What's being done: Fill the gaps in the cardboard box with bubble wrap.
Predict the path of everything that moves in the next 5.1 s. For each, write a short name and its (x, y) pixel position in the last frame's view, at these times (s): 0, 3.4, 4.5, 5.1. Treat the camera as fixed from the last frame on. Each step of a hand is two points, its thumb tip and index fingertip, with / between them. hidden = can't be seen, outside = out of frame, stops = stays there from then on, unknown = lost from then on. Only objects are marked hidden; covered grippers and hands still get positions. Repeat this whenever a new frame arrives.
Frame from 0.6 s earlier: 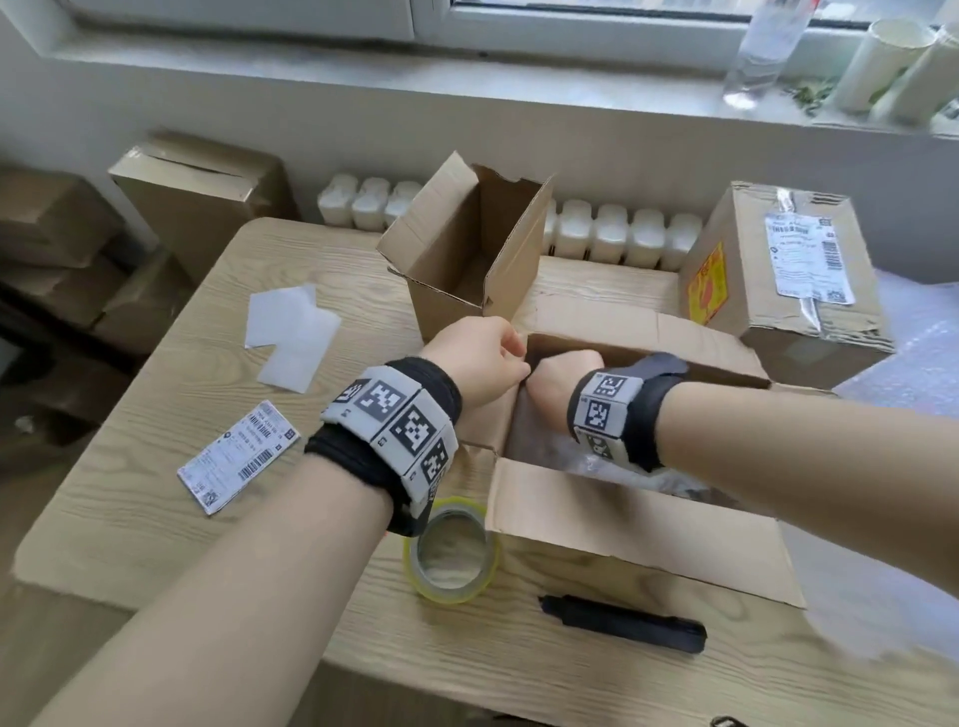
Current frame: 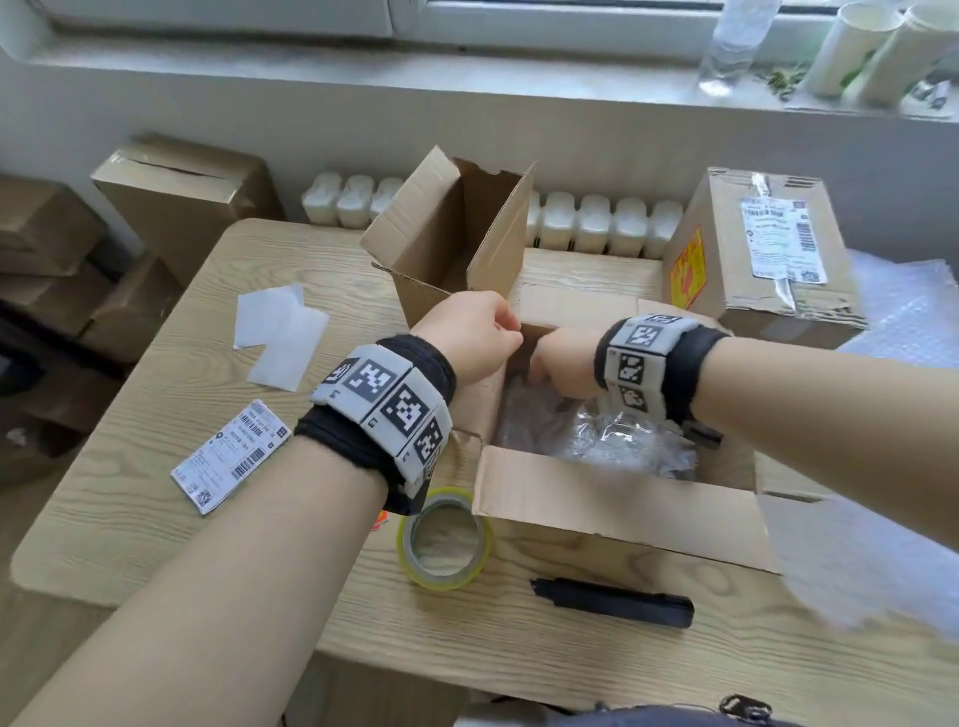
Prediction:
cardboard box with fragile sticker: (614, 435) (647, 428) stops
bubble wrap sheet: (596, 432) (723, 465) stops
bubble wrap sheet: (877, 547) (877, 547) outside outside
left hand: (517, 325)/(517, 324) (768, 337)/(750, 346) outside/(942, 436) outside/(909, 314)
right hand: (553, 379)/(540, 376) (912, 369)/(885, 378) outside outside

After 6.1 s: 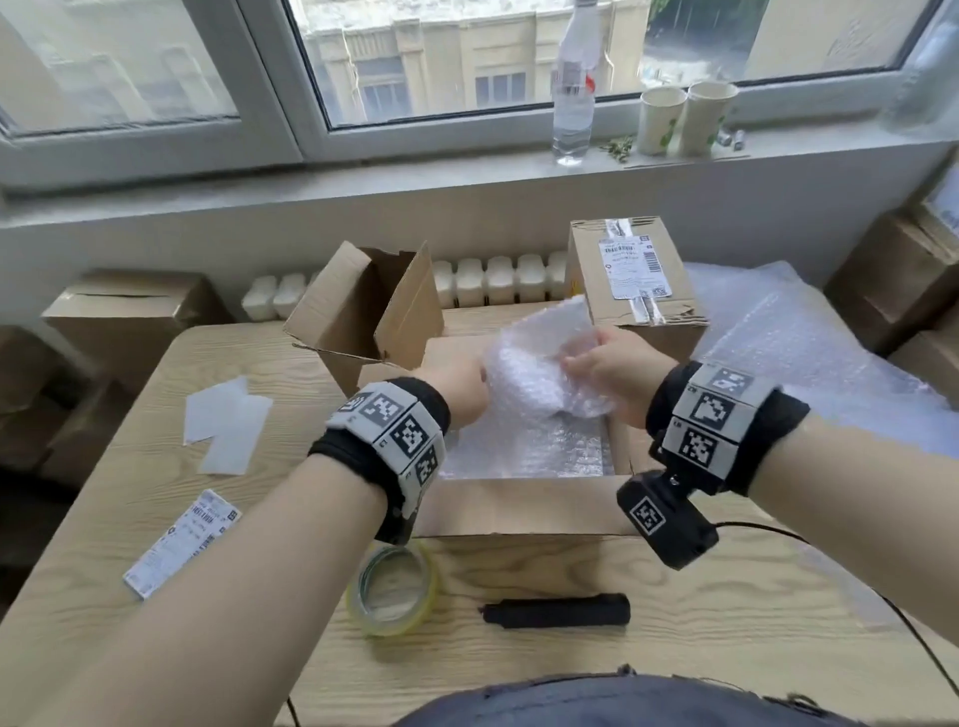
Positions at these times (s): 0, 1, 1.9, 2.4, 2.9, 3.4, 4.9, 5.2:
bubble wrap sheet: (527, 393) (549, 440) (627, 428) (627, 428) (627, 428) (627, 428) hidden hidden
bubble wrap sheet: (839, 412) (839, 412) outside outside (931, 358) (802, 247) (519, 436) (517, 420)
left hand: (480, 381)/(478, 384) (529, 385)/(529, 388) (819, 446)/(827, 468) (846, 409)/(813, 337) (765, 277)/(723, 203) (618, 231)/(572, 202) (497, 427)/(502, 414) (427, 415)/(390, 378)
right hand: (561, 374)/(560, 358) (580, 398)/(564, 398) (916, 524)/(885, 506) (914, 410)/(906, 392) (861, 297)/(868, 283) (805, 229)/(810, 195) (550, 459)/(533, 406) (606, 417)/(628, 372)

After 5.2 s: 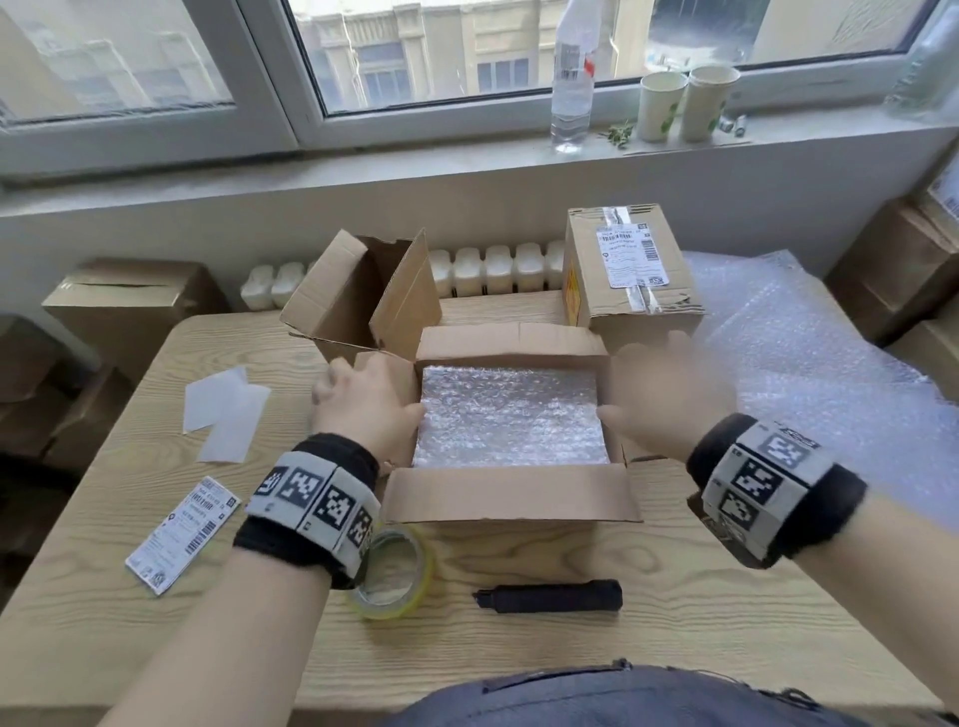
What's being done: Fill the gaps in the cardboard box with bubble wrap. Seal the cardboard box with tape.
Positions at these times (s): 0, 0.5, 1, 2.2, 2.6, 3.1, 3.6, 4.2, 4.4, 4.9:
cardboard box with fragile sticker: (512, 427) (513, 435) (512, 435) (512, 431) (515, 426) (517, 427) (528, 413) (528, 417) (527, 414) (518, 413)
left hand: (421, 403)/(384, 366) (489, 447)/(455, 400) (446, 443)/(447, 418) (448, 413)/(413, 317) (465, 422)/(451, 393) (525, 443)/(480, 386) (484, 394)/(435, 363) (493, 410)/(451, 405) (479, 403)/(471, 403) (455, 445)/(473, 438)
right hand: (598, 405)/(621, 360) (531, 460)/(554, 396) (583, 446)/(575, 420) (583, 389)/(599, 349) (560, 422)/(571, 385) (547, 448)/(578, 395) (556, 484)/(577, 421) (563, 502)/(544, 440) (558, 502)/(541, 442) (554, 496)/(536, 440)

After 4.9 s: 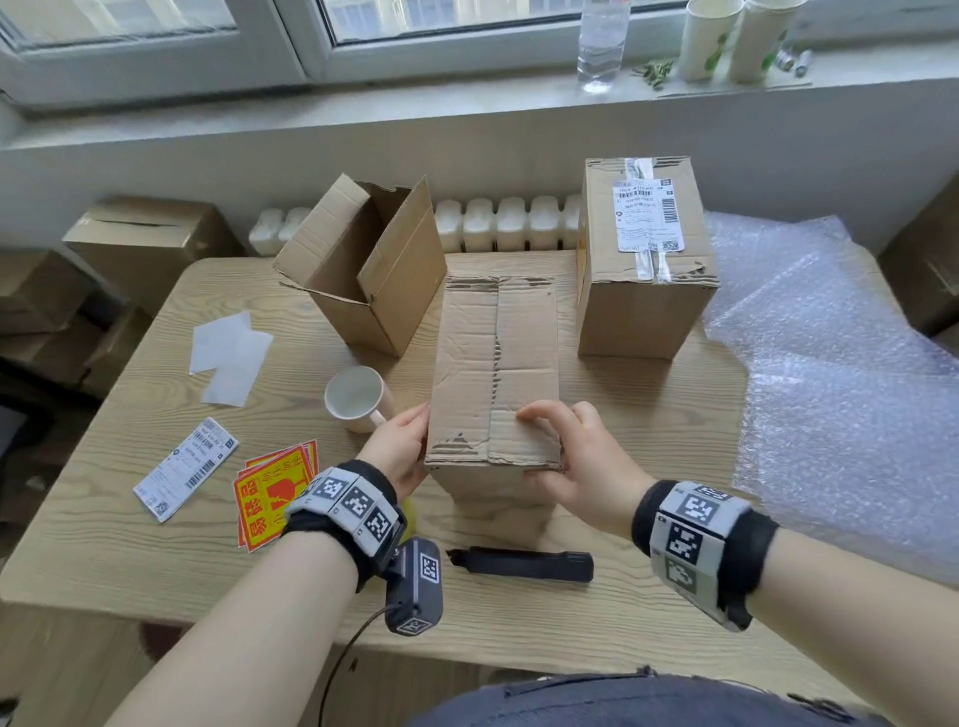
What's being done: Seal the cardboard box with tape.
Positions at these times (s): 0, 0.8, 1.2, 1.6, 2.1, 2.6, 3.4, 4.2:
cardboard box with fragile sticker: (496, 382) (499, 378) (494, 368) (490, 363) (483, 354) (482, 357) (481, 346) (481, 346)
yellowish roll of clear tape: (406, 519) hidden hidden hidden hidden hidden (376, 516) (393, 510)
left hand: (438, 408)/(458, 402) (443, 403)/(452, 401) (431, 370)/(440, 390) (470, 376)/(436, 374) (487, 382)/(431, 361) (482, 382)/(424, 368) (362, 498)/(355, 486) (358, 510)/(367, 500)
right hand: (526, 469)/(514, 411) (527, 465)/(512, 404) (516, 454)/(505, 395) (501, 449)/(497, 384) (499, 444)/(487, 379) (514, 438)/(512, 369) (458, 488)/(457, 493) (398, 504)/(397, 487)

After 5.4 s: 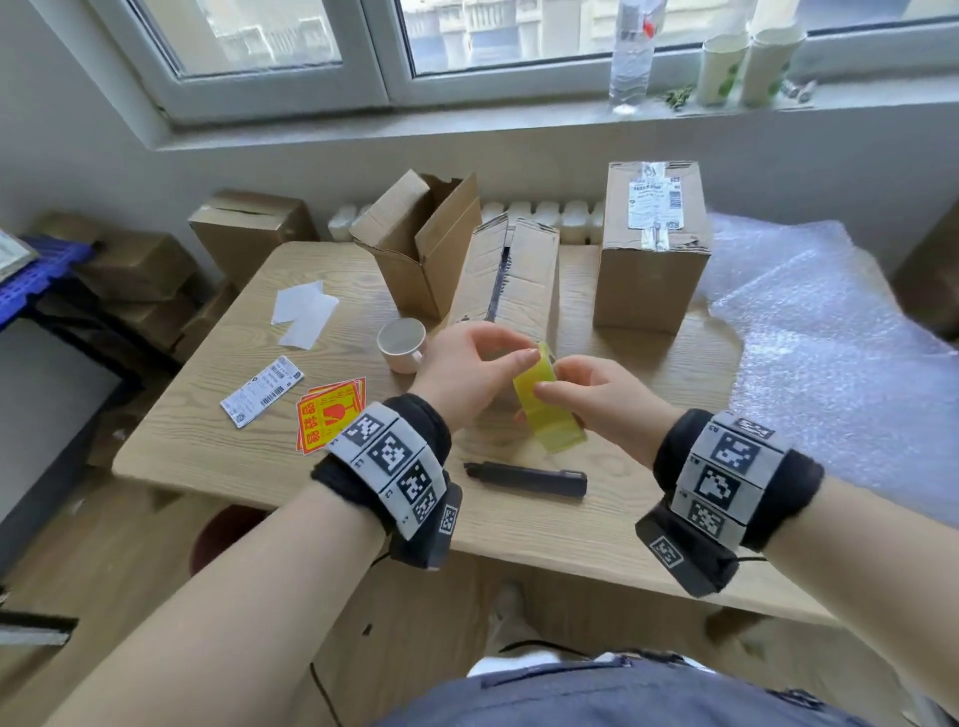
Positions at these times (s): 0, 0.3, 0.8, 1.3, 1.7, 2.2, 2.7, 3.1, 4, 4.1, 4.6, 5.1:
yellowish roll of clear tape: (548, 402) (564, 375) (550, 355) (556, 344) (531, 300) (496, 322) (505, 316) (516, 322) (498, 284) (496, 287) (503, 313) (488, 393)
left hand: (549, 351)/(544, 347) (551, 317)/(550, 324) (505, 244)/(506, 257) (494, 184)/(488, 197) (489, 153)/(484, 159) (502, 139)/(497, 146) (508, 205)/(512, 202) (517, 225)/(519, 223) (510, 230)/(520, 228) stops
right hand: (524, 386)/(530, 395) (544, 349)/(552, 368) (546, 329)/(549, 349) (545, 290)/(561, 326) (507, 250)/(534, 227) (473, 247)/(483, 273) (474, 252)/(478, 264) (478, 239)/(496, 247) (466, 234)/(481, 253) (465, 248)/(479, 255) (485, 257)/(494, 276) (486, 321)/(483, 361)

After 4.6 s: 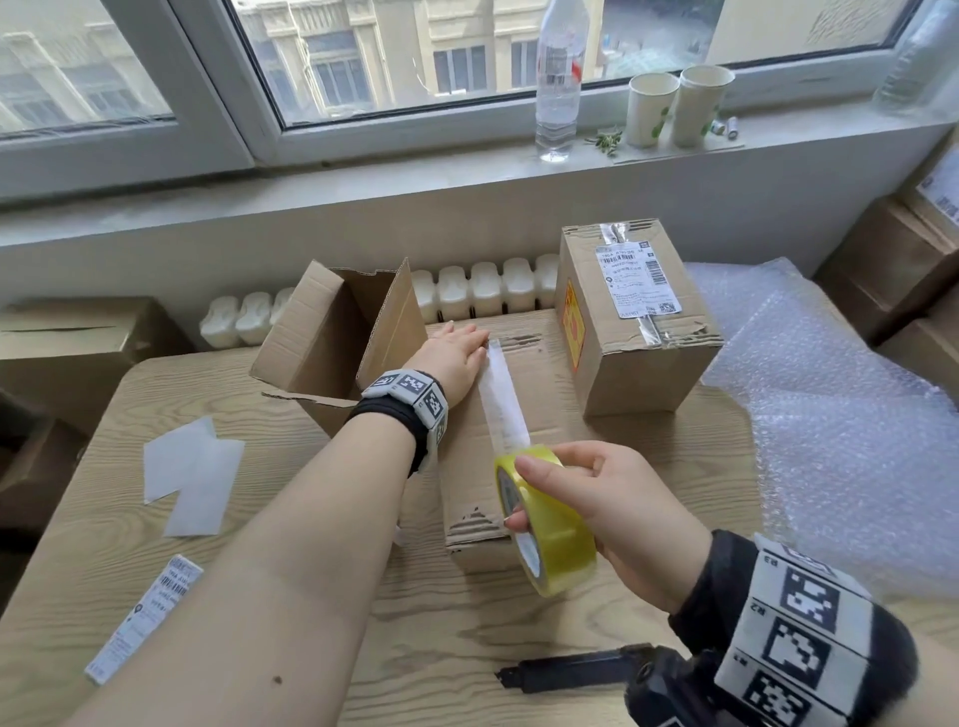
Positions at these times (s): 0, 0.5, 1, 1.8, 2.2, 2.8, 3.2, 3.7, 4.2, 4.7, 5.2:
yellowish roll of clear tape: (545, 519) (556, 652) (543, 652) (533, 635) (531, 626) (529, 622) (529, 622) (530, 624) (532, 636) (540, 648) (551, 661)
black utility knife: (577, 670) (577, 670) (577, 670) (577, 670) (577, 670) (577, 670) (577, 670) (579, 663) (657, 618) (502, 520) (496, 520)
left hand: (479, 347)/(482, 327) (482, 349)/(481, 326) (492, 356)/(484, 325) (545, 447)/(521, 372) (545, 534)/(516, 445) (539, 475)/(515, 425) (483, 541)/(459, 543) (520, 572)/(503, 562) (518, 567)/(520, 563) (526, 578)/(512, 568) (537, 588)/(527, 588)
right hand: (512, 458)/(515, 460) (533, 550)/(536, 603) (507, 575)/(518, 606) (497, 563)/(504, 579) (540, 588)/(533, 583) (552, 544)/(538, 466) (594, 612)/(591, 574) (600, 665)/(587, 636) (689, 626)/(706, 621) (519, 550)/(523, 507) (523, 546)/(525, 507)

